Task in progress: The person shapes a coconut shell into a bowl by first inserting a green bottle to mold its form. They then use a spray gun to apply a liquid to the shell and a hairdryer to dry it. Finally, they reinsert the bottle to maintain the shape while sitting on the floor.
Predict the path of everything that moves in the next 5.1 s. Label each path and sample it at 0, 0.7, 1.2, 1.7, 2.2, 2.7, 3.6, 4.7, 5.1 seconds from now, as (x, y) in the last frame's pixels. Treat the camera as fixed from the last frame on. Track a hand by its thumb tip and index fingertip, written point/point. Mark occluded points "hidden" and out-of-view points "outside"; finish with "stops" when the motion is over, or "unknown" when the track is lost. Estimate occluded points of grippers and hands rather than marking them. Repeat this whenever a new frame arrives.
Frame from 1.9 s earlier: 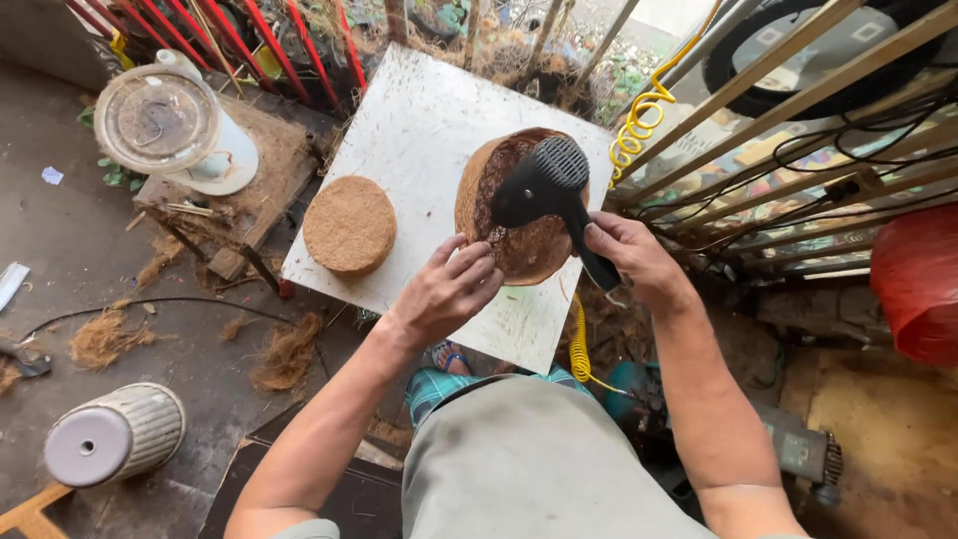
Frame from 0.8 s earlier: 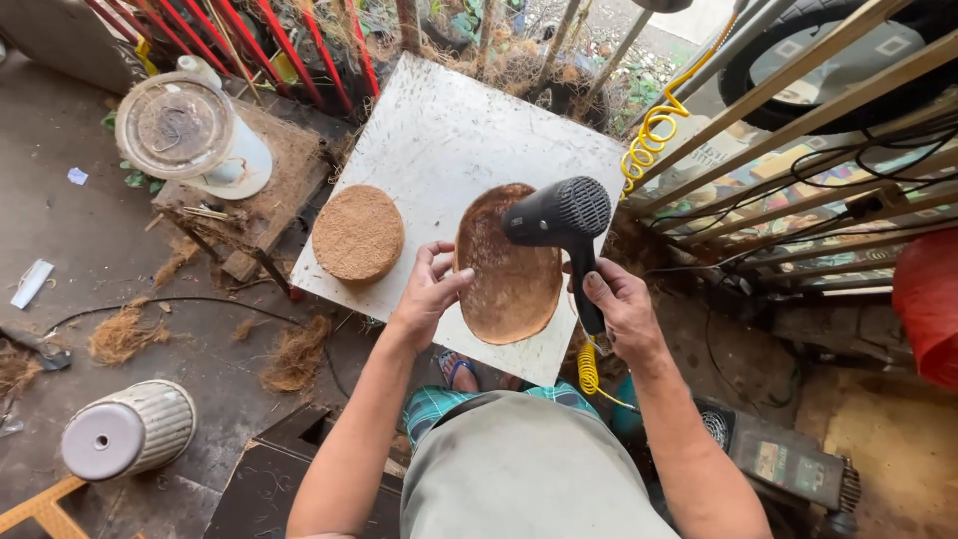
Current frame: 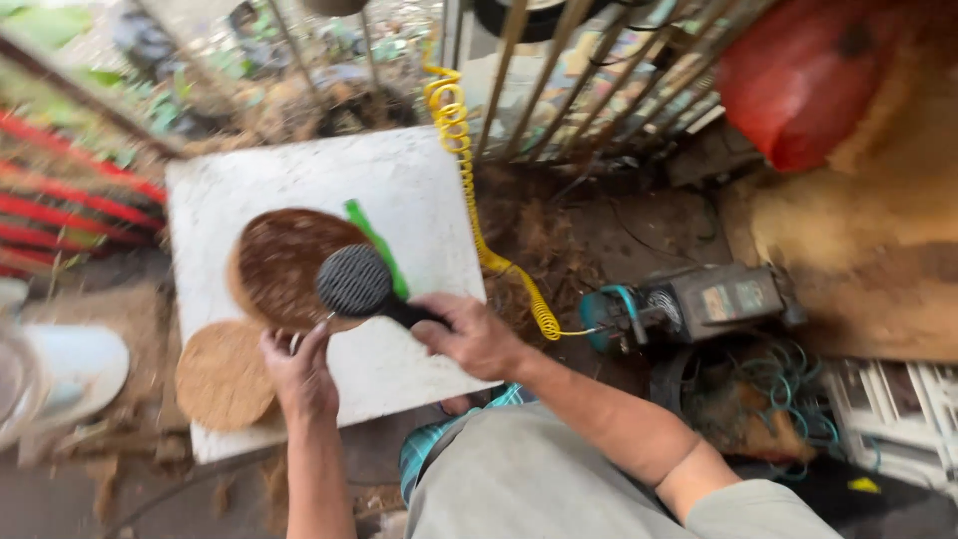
brown coconut fiber bowl: (296, 269) (270, 257) (282, 228) (324, 242) (314, 263) (314, 290) (348, 311) (438, 254) (438, 259)
black hair dryer: (362, 287) (391, 252) (390, 201) (395, 162) (378, 250) (360, 272) (386, 291) outside outside
left hand: (327, 320)/(279, 313) (319, 301)/(249, 303) (337, 279)/(258, 274) (351, 291)/(273, 274) (329, 313)/(260, 283) (349, 325)/(288, 291) (320, 347)/(314, 334) (420, 288)/(407, 285) (425, 291)/(401, 291)
right hand: (417, 325)/(404, 315) (440, 295)/(429, 288) (433, 244)/(422, 255) (437, 213)/(419, 219) (430, 282)/(416, 282) (413, 307)/(400, 308) (432, 322)/(420, 317) outside outside

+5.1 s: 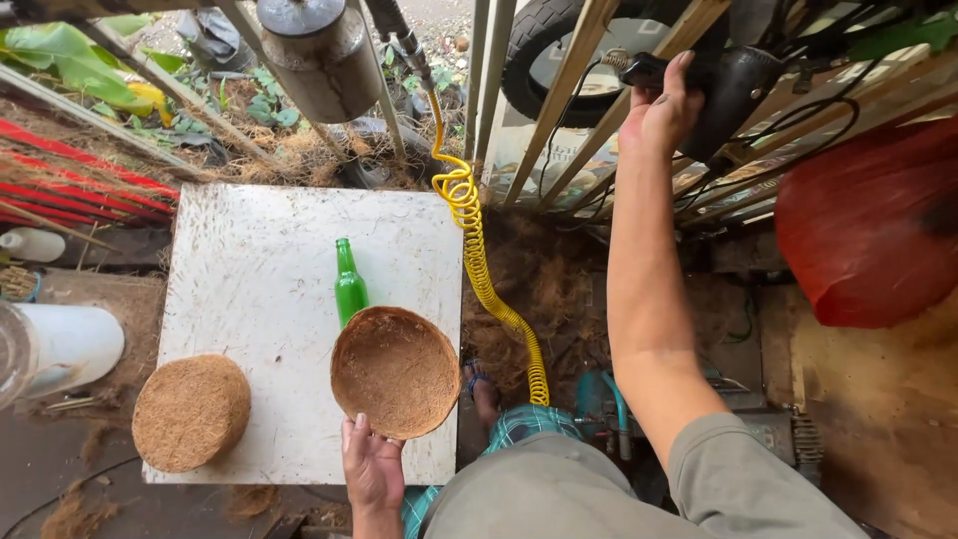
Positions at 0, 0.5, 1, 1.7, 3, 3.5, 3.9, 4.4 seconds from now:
brown coconut fiber bowl: (395, 373) (413, 360) (358, 401) outside outside outside outside outside
black hair dryer: (726, 94) (715, 95) (593, 113) hidden hidden hidden hidden hidden
green glass bottle: (350, 289) (350, 289) (350, 289) (359, 293) outside outside outside outside
left hand: (364, 417)/(351, 395) (380, 404)/(369, 376) (339, 463)/(324, 438) outside outside outside outside outside
right hand: (689, 54)/(689, 62) (679, 49)/(676, 66) (615, 100)/(598, 102) (384, 288)/(336, 286) outside outside outside outside

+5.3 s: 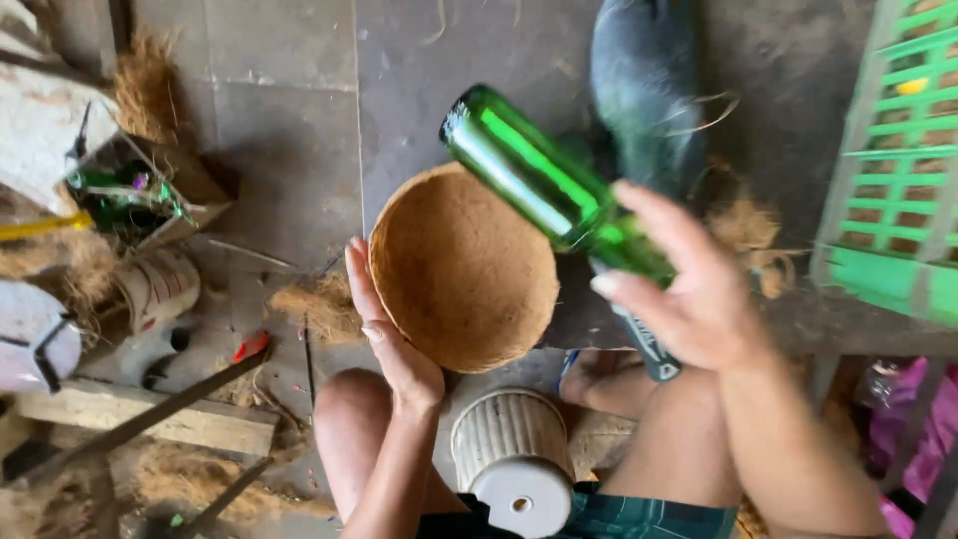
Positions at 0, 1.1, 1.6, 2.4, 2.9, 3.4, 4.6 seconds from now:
brown coconut fiber bowl: (463, 269) (465, 380) (518, 415) (495, 384) (470, 430) (488, 380) (430, 480)
green glass bottle: (546, 183) (555, 375) (538, 375) (513, 376) (529, 393) (520, 369) (493, 357)
left hand: (368, 332)/(349, 258) (406, 404)/(377, 383) (504, 449)/(497, 418) (433, 414)/(415, 417) (432, 466)/(371, 434) (451, 420)/(400, 371) (419, 516)/(339, 466)
right hand: (606, 282)/(626, 191) (646, 424)/(681, 422) (542, 422)/(571, 351) (532, 415)/(549, 365) (543, 447)/(589, 387) (533, 403)/(554, 368) (527, 390)/(481, 386)

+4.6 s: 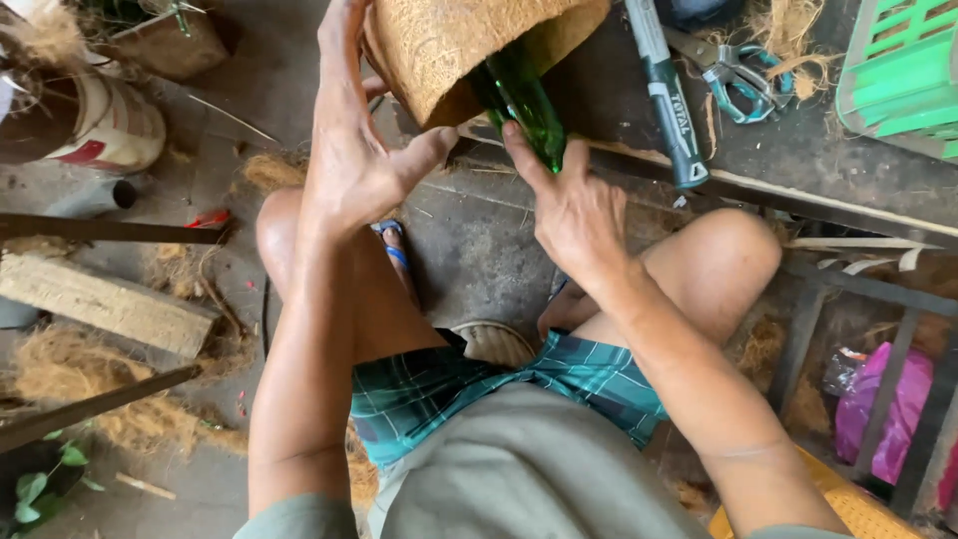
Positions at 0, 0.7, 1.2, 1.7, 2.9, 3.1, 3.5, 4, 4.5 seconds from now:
brown coconut fiber bowl: (479, 45) (513, 25) (480, 41) (480, 50) (488, 43) (461, 16) (518, 18) (449, 41) outside
green glass bottle: (524, 99) (563, 82) (524, 94) (493, 126) (515, 117) (538, 117) (587, 93) (495, 122) (871, 30)
left hand: (447, 126)/outside (457, 102)/outside (443, 106)/outside (449, 126)/(374, 1) (471, 113)/outside (432, 97)/outside (489, 111)/(426, 4) (438, 129)/outside (378, 84)/(337, 23)
right hand: (548, 171)/(508, 125) (563, 142)/(608, 62) (541, 180)/(544, 84) (501, 172)/(483, 130) (560, 184)/(487, 146) (574, 214)/(580, 128) (607, 165)/(642, 94) (547, 206)/(484, 164) (808, 153)/(916, 81)

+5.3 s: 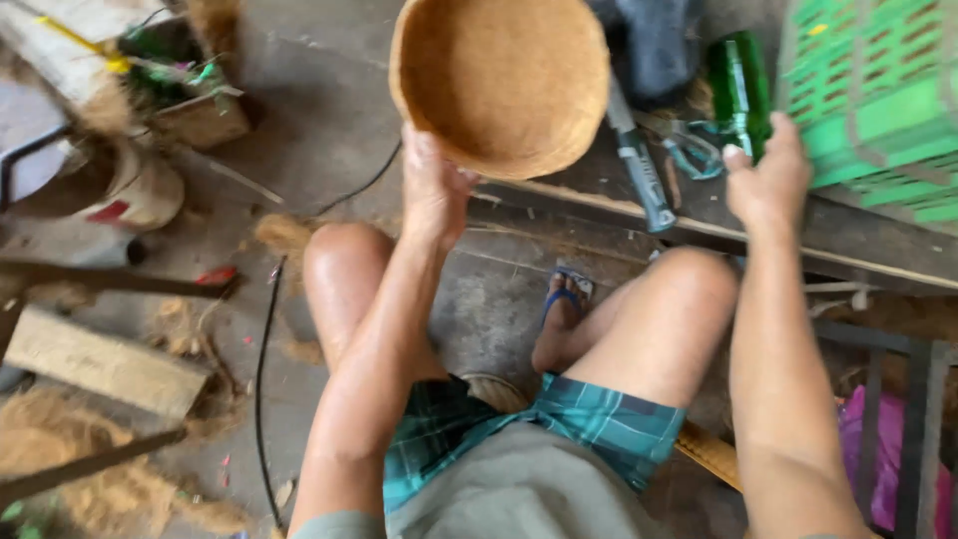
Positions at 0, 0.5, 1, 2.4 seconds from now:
brown coconut fiber bowl: (501, 82) (507, 71) (499, 63) (498, 78)
green glass bottle: (741, 99) (749, 75) (741, 54) (741, 54)
left hand: (428, 129)/(436, 97) (447, 130)/(444, 99) (472, 124)/(449, 119) (504, 143)/(446, 116)
right hand: (732, 149)/(777, 113) (754, 135)/(800, 93) (713, 90)/(709, 93) (585, 40)/(586, 51)

